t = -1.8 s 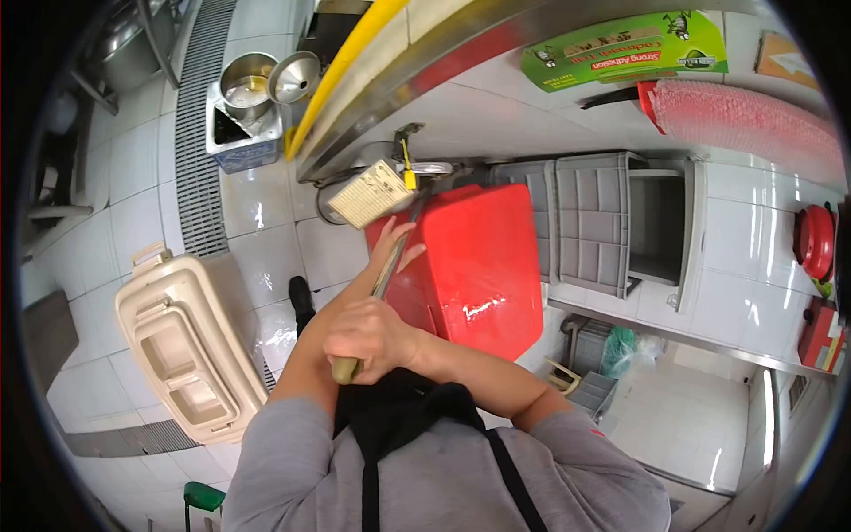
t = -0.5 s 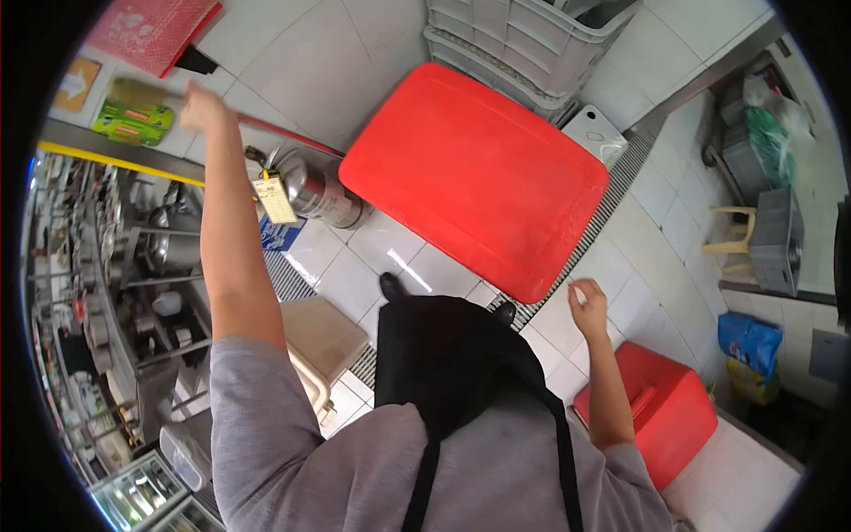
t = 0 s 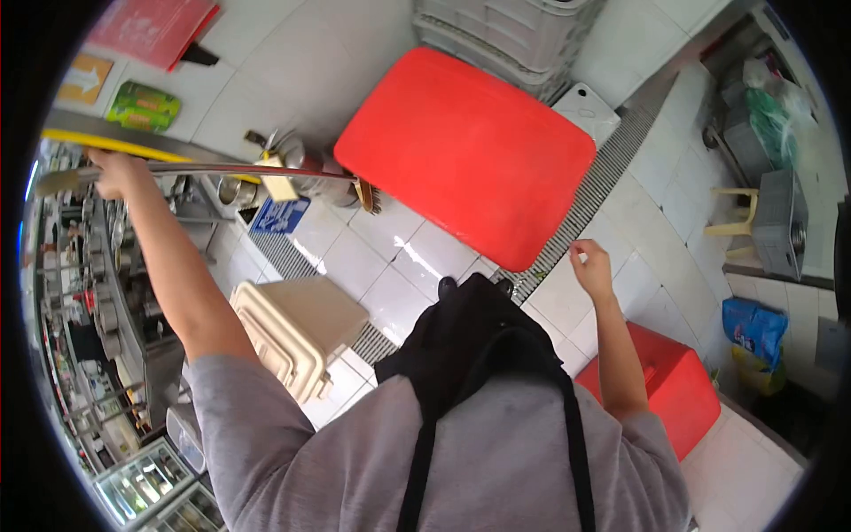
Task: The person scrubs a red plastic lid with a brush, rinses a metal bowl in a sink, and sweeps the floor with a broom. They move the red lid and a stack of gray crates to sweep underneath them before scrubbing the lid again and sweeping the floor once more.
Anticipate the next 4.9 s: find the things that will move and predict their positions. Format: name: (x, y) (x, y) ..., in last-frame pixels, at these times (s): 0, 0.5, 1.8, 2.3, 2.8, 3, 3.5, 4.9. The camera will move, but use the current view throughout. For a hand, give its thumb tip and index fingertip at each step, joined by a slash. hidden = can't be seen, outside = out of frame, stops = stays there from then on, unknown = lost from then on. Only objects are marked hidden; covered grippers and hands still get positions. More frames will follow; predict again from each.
broom with steel handle and olive grip: (226, 169) (282, 267) (460, 251) (458, 246) (446, 254) (441, 259) (428, 268) (374, 285)
blue and silver Royal Ace oil tin: (585, 116) (585, 116) (593, 134) (648, 176) (652, 208) stops
stack of gray plastic crates: (503, 33) (503, 33) (503, 33) (503, 33) (503, 33) (507, 50) (506, 60) (543, 1)
left hand: (100, 141)/(114, 151) (190, 213)/(202, 235) (424, 204)/(418, 207) (424, 205)/(419, 208) (424, 234)/(420, 237) (422, 242)/(417, 245) (406, 251)/(403, 253) (262, 267)/(270, 262)
right hand: (575, 248)/(575, 244) (589, 236)/(590, 234) (593, 131)/(591, 131) (650, 165)/(651, 170) (608, 144)/(607, 143) (549, 107)/(547, 113) (550, 96)/(544, 104) (599, 218)/(600, 215)

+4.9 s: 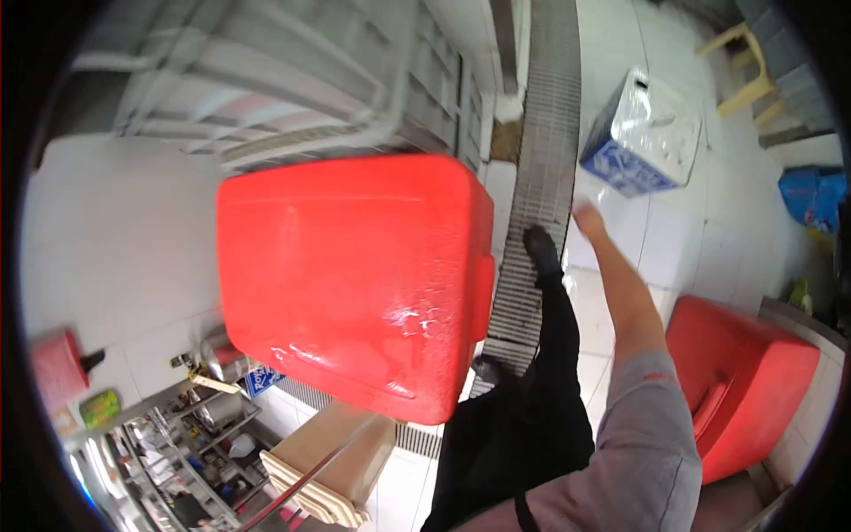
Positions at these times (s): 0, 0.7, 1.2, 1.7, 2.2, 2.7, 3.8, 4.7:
broom with steel handle and olive grip: (303, 480) (210, 473) outside hidden hidden (105, 242) (86, 243) (106, 337)
left hand: (199, 524)/(203, 518) (287, 434)/(291, 432) outside unknown

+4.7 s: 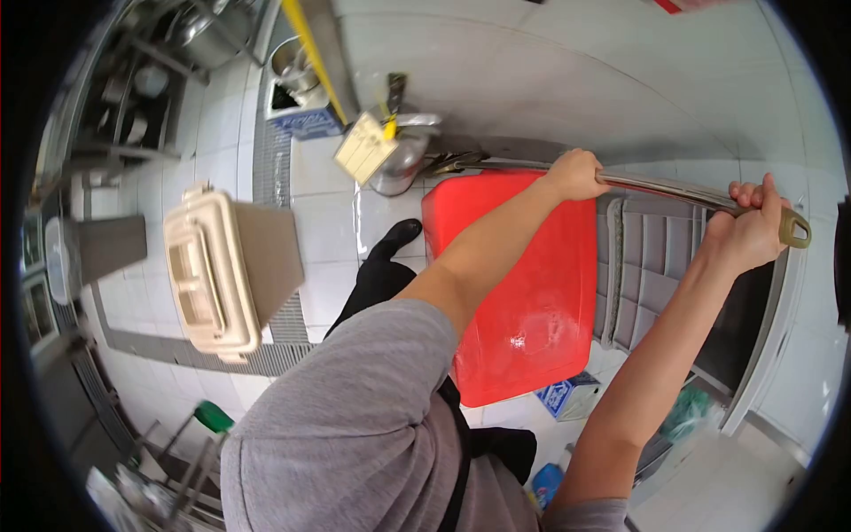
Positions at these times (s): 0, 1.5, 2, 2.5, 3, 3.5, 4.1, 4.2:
broom with steel handle and olive grip: (625, 181) (152, 346) (179, 399) (208, 443) (238, 478) outside (204, 501) (201, 497)
long green vegetable stalk: (445, 165) (445, 165) (403, 212) (374, 246) (354, 270) (292, 391) hidden hidden
left hand: (603, 181)/(591, 176) (168, 319)/(172, 326) unknown
right hand: (765, 172)/(768, 202) (305, 231)/(314, 232) unknown

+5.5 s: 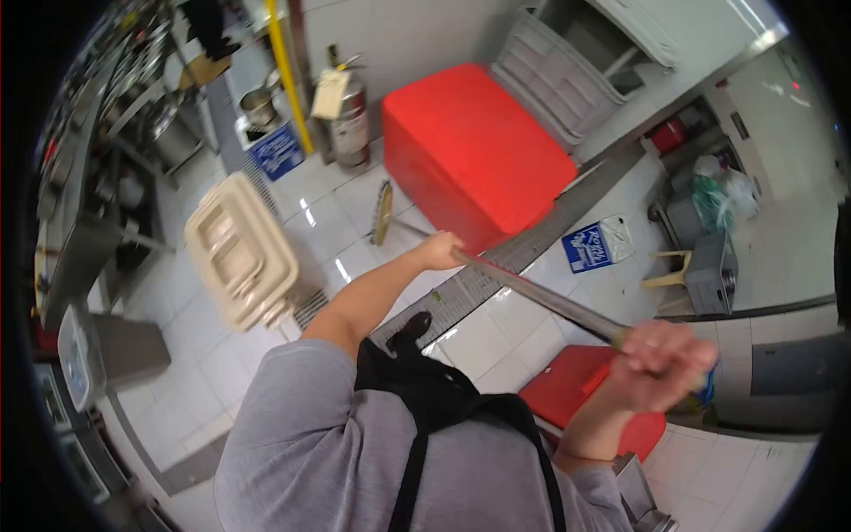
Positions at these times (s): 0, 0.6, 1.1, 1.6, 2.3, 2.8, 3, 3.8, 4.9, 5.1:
broom with steel handle and olive grip: (499, 274) (644, 381) (590, 454) (584, 465) (586, 474) stops
stainless steel pot: hidden hidden outside outside outside outside outside (577, 456) outside outside
left hand: (463, 264)/(458, 258) (579, 384)/(573, 372) (563, 452)/(559, 441) (558, 468)/(560, 459) (551, 465)/(568, 453) (559, 516)/(561, 513) outside (571, 435)/(576, 431) outside outside
right hand: (698, 369)/(689, 356) (762, 395)/(761, 371) outside outside outside outside outside (594, 496)/(604, 490) outside outside

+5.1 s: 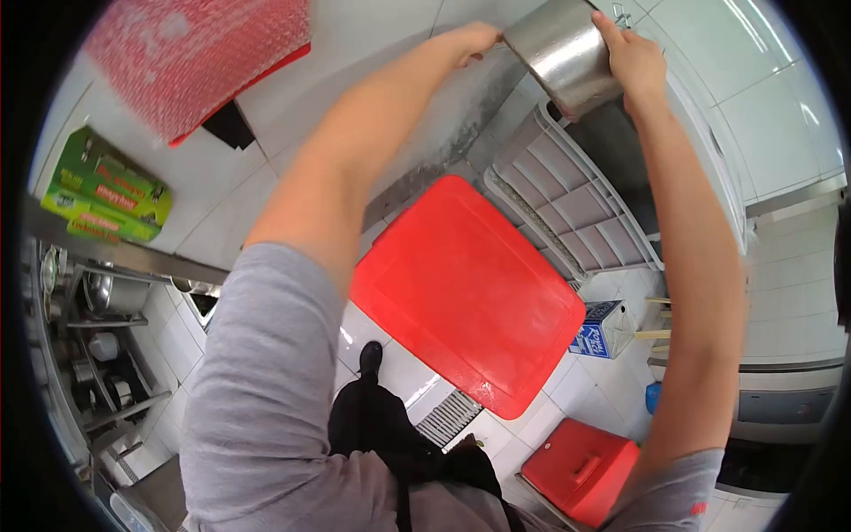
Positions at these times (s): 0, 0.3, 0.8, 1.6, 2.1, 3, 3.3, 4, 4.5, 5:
stainless steel pot: (569, 56) (526, 83) (523, 53) (596, 240) outside outside outside outside outside outside
left hand: (504, 36)/(501, 36) (449, 93)/(451, 93) (387, 150)/(385, 147) (305, 419)/(302, 404) (376, 508)/(376, 500) outside outside outside outside (578, 423)/(577, 411)
right hand: (583, 26)/(600, 44) (564, 55)/(577, 82) (582, 46)/(573, 65) (679, 280)/(649, 250) outside outside outside outside outside outside

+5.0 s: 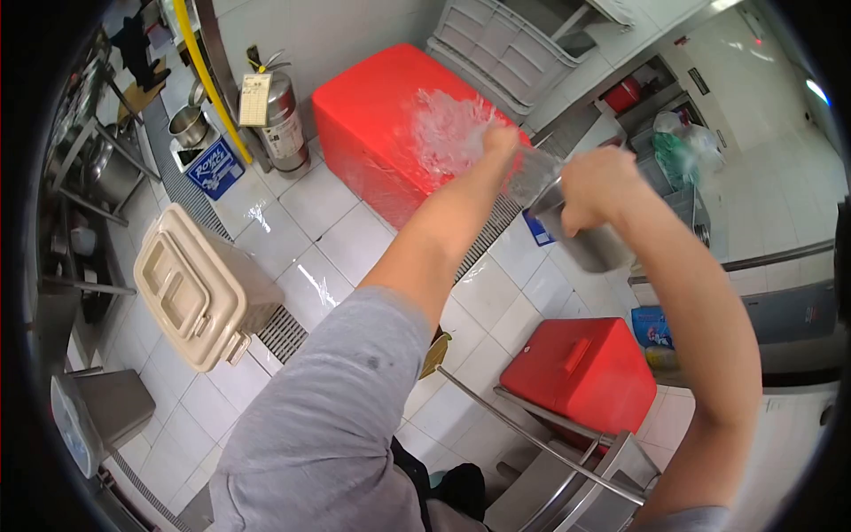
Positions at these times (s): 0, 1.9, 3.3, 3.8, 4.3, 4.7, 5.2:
stack of gray plastic crates: (512, 47) (512, 47) (548, 60) (554, 57) (537, 44) (534, 41) (545, 37)
left hand: (510, 125)/(507, 122) (231, 387)/(224, 377) (569, 45)/(543, 39) (571, 55)/(556, 57) (532, 36)/(520, 37) (517, 22)/(502, 26) (529, 43)/(495, 52)
right hand: (578, 222)/(588, 188) outside (662, 76)/(677, 74) (660, 35)/(672, 32) (662, 38)/(670, 34) (660, 36)/(667, 32) (657, 33)/(659, 29)

